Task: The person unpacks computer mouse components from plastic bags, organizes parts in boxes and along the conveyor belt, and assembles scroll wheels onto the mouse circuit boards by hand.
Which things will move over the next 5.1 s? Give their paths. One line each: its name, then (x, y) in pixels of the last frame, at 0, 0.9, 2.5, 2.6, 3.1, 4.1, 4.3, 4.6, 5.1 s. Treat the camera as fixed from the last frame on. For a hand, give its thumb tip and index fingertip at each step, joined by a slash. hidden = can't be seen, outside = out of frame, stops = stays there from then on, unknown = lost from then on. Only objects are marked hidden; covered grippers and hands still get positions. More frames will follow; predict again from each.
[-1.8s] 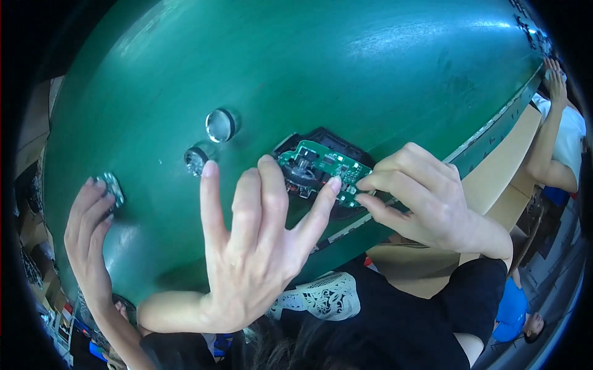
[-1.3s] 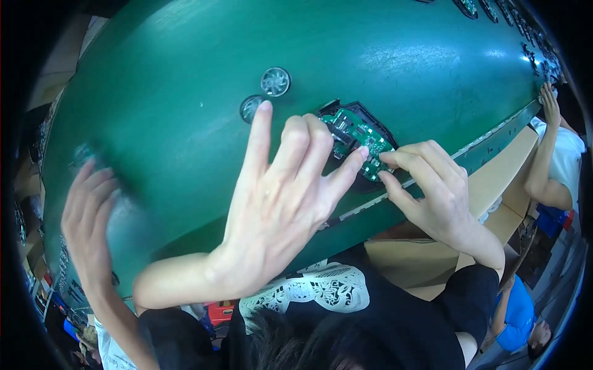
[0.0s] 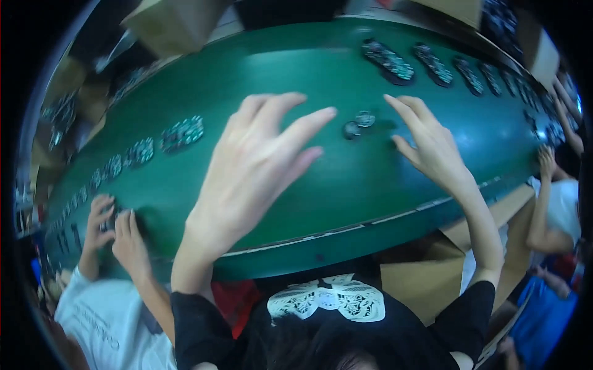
left hand: (302, 153)/(327, 111) (332, 207)/(399, 167) (421, 289)/(446, 281) (423, 283)/(452, 280) (414, 268)/(441, 267) (405, 273)/(441, 270) (405, 274)/(441, 271) (403, 270)/(440, 266) (402, 264)/(438, 261)
right hand: (396, 140)/(390, 100) (273, 138)/(277, 116) (412, 254)/(416, 245) (404, 223)/(409, 216) (367, 190)/(369, 183) (433, 366)/(426, 368) (426, 365)/(427, 361) (430, 359)/(438, 362) (438, 366)/(429, 362)

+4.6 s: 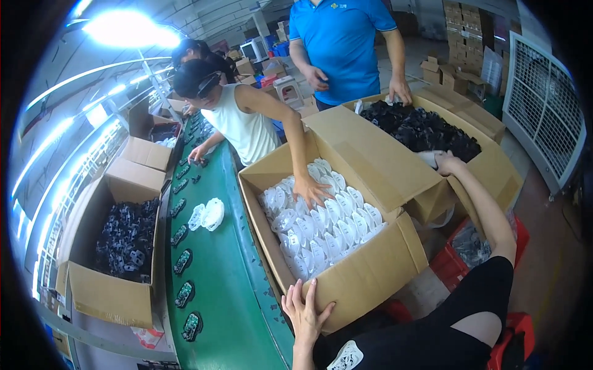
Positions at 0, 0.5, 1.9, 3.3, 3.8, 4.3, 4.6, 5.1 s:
clear plastic parts bag: hidden hidden hidden (271, 293) (260, 346) (259, 312) (268, 301) (247, 321)
left hand: (331, 307)/(312, 283) (327, 309)/(309, 286) (325, 317)/(306, 291) (285, 326)/(229, 307) (275, 361)/(234, 348) (250, 365)/(225, 351) (267, 325)/(246, 309) (245, 351)/(215, 339)
right hand: (433, 176)/(434, 158) (437, 156)/(438, 169) (452, 173)/(457, 168) (283, 301)/(244, 280) (255, 347)/(233, 326) (267, 319)/(250, 308) (277, 304)/(256, 297) (247, 321)/(244, 318)

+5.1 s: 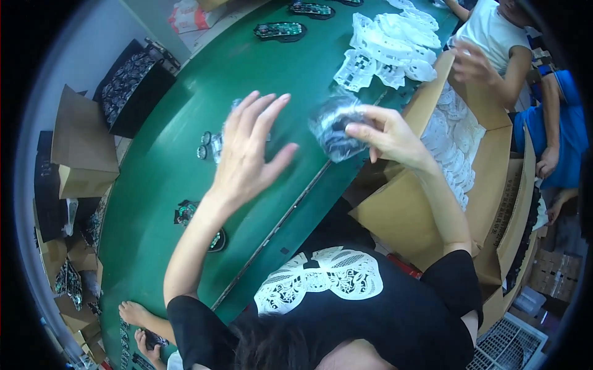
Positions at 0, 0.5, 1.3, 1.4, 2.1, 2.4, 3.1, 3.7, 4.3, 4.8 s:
clear plastic parts bag: (339, 128) (319, 140) (289, 139) (300, 140) (304, 99) (347, 76) (367, 137) (358, 142) (332, 151) (364, 147)
clear plastic parts bag: (298, 134) (298, 134) hidden hidden hidden hidden (260, 107) (258, 115) (273, 123) (314, 109)
clear plastic parts bag: (220, 143) (220, 143) hidden hidden hidden hidden (249, 119) (270, 150) (310, 172) (310, 172)
left hand: (285, 146)/(283, 97) (289, 137)/(296, 127) (283, 128)/(293, 82) (292, 131)/(302, 83) (272, 99)/(259, 43) (345, 106)/(297, 19) (243, 129)/(254, 105) (243, 92)/(249, 104) (280, 145)/(265, 109) (218, 118)/(226, 97)
right hand: (346, 131)/(335, 119) (337, 122)/(334, 121) (321, 124)/(317, 106) (313, 129)/(312, 110) (333, 114)/(340, 104) (341, 93)/(346, 80) (349, 95)/(362, 90) (318, 105)/(335, 116) (279, 127)/(278, 130) (321, 104)/(322, 111)

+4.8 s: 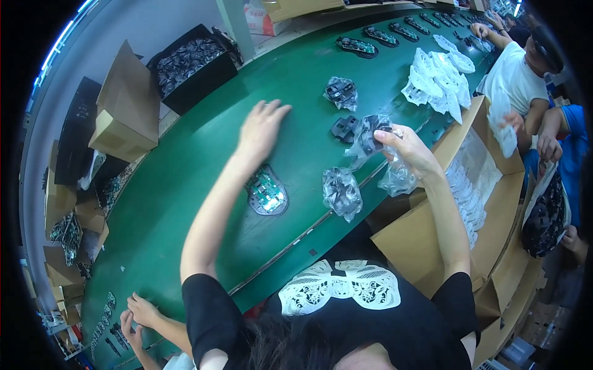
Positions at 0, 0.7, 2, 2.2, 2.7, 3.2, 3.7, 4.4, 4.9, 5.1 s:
clear plastic parts bag: (398, 176) (346, 167) (430, 188) (436, 190) (440, 176) (408, 159) (384, 119) (376, 156) (388, 144) (394, 143)
clear plastic parts bag: (341, 92) (341, 92) (341, 92) (341, 92) (341, 92) (341, 92) (355, 89) (335, 112) (334, 121) (342, 121)
clear plastic parts bag: (371, 136) (304, 131) (293, 105) stops
black plastic mouse button piece: hidden (310, 144) (370, 82) (374, 101) (376, 136) (356, 128) (345, 137) (367, 127) stops
left hand: (272, 123)/(284, 106) (285, 145)/(277, 112) (337, 88)/(335, 81) (334, 102)/(337, 96) (334, 130)/(336, 125) (335, 127)/(334, 124) (327, 139)/(324, 109) (320, 110)/(313, 90) (332, 103)/(330, 98) (331, 111)/(329, 105)
right hand: (372, 133)/(368, 140) (310, 139)/(313, 124) (428, 166)/(438, 161) (439, 163)/(445, 158) (450, 165)/(453, 162) (381, 127)/(383, 113) (359, 88)/(361, 83) (357, 102)/(345, 100) (356, 111)/(355, 104) (366, 108)/(366, 103)

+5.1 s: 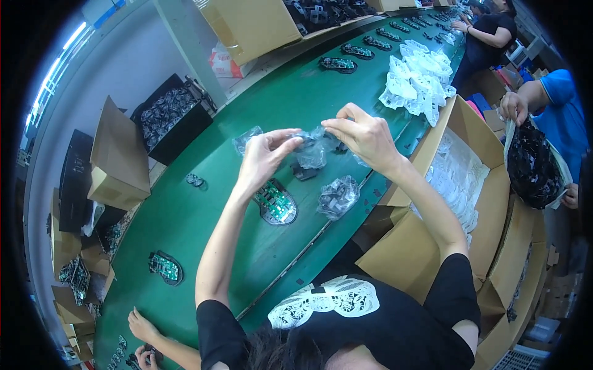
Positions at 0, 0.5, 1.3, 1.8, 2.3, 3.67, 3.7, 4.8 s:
clear plastic parts bag: (361, 159) (365, 149) (371, 135) (394, 198) (386, 194) (394, 155) (395, 155) (385, 144)
clear plastic parts bag: (312, 148) (318, 148) (358, 104) (393, 197) (385, 193) hidden hidden (373, 134)
clear plastic parts bag: (338, 197) (338, 197) (338, 197) (348, 184) (322, 184) (330, 190) (331, 189) (326, 101)
left hand: (297, 141)/(296, 135) (279, 124)/(280, 118) (322, 141)/(315, 103) (332, 193)/(338, 174) (308, 231)/(320, 219) (305, 203)/(298, 195) (304, 202)/(297, 195) (301, 112)/(300, 94)
right hand: (328, 132)/(327, 127) (327, 125)/(328, 121) (370, 62)/(367, 76) (368, 187)/(352, 158) (352, 178)/(350, 167) (336, 166)/(336, 158) (337, 165)/(338, 158) (349, 107)/(359, 112)

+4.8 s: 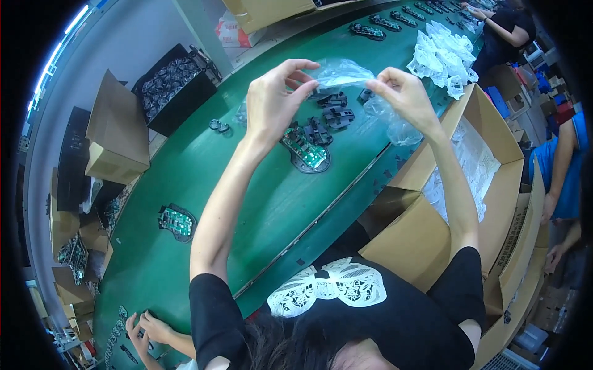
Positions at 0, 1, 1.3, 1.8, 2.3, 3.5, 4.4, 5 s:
clear plastic parts bag: (400, 128) (398, 170) (402, 180) (368, 165) (375, 161) (395, 132) (422, 111) (299, 106)
clear plastic parts bag: (243, 112) (281, 109) (260, 107) (306, 109) (320, 120) (343, 93) (380, 45) (292, 94)
clear plastic parts bag: (341, 75) (357, 148) (364, 167) (329, 148) (346, 149) hidden (405, 90) hidden
left hand: (312, 86)/(313, 66) (279, 122)/(270, 94) (266, 106)/(260, 88) (266, 87)/(286, 79) (332, 123)/(323, 94) (323, 65)/(325, 66) (360, 61)/(351, 58) (300, 102)/(308, 99)
right hand: (364, 85)/(375, 91) (365, 117)/(384, 138) (352, 135)/(368, 144) (329, 112)/(327, 113) (328, 111)/(326, 113) (373, 84)/(370, 74) (411, 59)/(405, 62) (353, 69)/(356, 56)

